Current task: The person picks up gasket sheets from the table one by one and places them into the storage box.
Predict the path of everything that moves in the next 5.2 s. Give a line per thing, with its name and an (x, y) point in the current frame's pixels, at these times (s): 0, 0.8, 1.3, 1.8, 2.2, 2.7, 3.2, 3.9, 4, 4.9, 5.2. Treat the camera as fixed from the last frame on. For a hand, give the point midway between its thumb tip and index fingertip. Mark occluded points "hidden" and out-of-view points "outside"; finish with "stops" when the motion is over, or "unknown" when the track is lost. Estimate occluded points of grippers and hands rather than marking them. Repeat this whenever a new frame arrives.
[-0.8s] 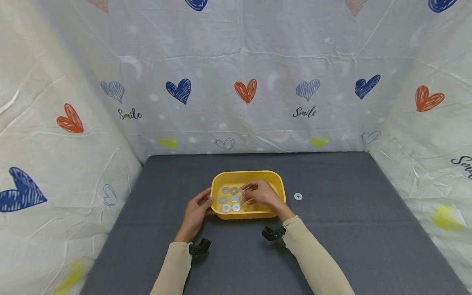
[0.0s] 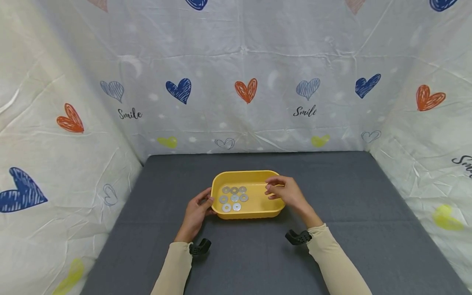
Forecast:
round silver metal gasket: (298, 196) (298, 196) (298, 196) (298, 196) (298, 196) (298, 196) (303, 197) (301, 194) (300, 193) (280, 189) (274, 186)
right hand: (251, 183) (275, 185) (281, 190) (283, 193) (283, 194) (283, 194) (287, 195) (284, 193) (283, 192) (266, 185) (259, 183)

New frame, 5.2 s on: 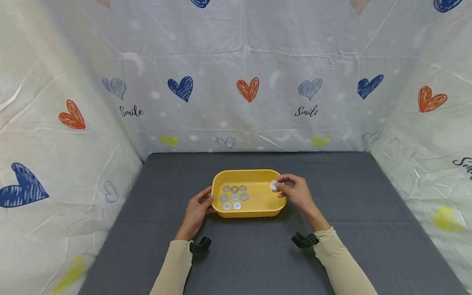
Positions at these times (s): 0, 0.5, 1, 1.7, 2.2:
round silver metal gasket: (274, 185) (266, 184) (256, 188) (249, 196) (249, 200)
right hand: (260, 182) (253, 180) (242, 184) (236, 191) (236, 195)

